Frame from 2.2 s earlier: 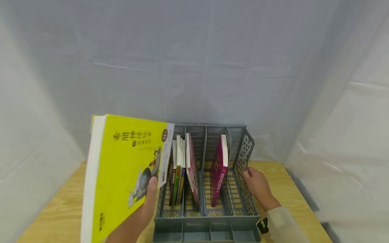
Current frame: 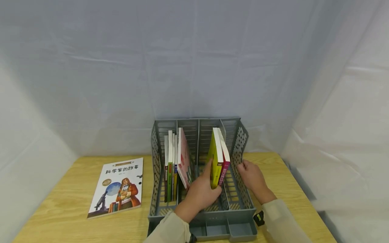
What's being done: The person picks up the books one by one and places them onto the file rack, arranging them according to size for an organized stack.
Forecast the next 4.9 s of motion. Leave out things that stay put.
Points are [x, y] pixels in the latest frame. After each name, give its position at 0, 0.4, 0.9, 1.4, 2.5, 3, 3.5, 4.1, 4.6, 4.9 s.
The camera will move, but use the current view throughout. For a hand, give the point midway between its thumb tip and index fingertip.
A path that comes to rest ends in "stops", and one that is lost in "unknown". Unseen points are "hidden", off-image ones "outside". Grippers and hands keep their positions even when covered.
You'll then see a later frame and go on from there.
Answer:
left hand: [209, 170] [212, 171] [211, 170] [161, 177] [150, 177] [134, 180] [100, 191] [105, 195] [101, 191] [106, 187]

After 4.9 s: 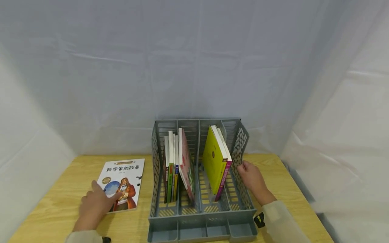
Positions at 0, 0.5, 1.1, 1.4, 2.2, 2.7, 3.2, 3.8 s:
white book with illustrated scientist cover: [120, 185] [122, 182] [124, 156] [132, 167] [131, 178] [127, 164] [130, 166] hidden
left hand: [105, 186] [102, 182] [113, 171] [121, 175] [127, 189] [122, 181] [130, 181] unknown

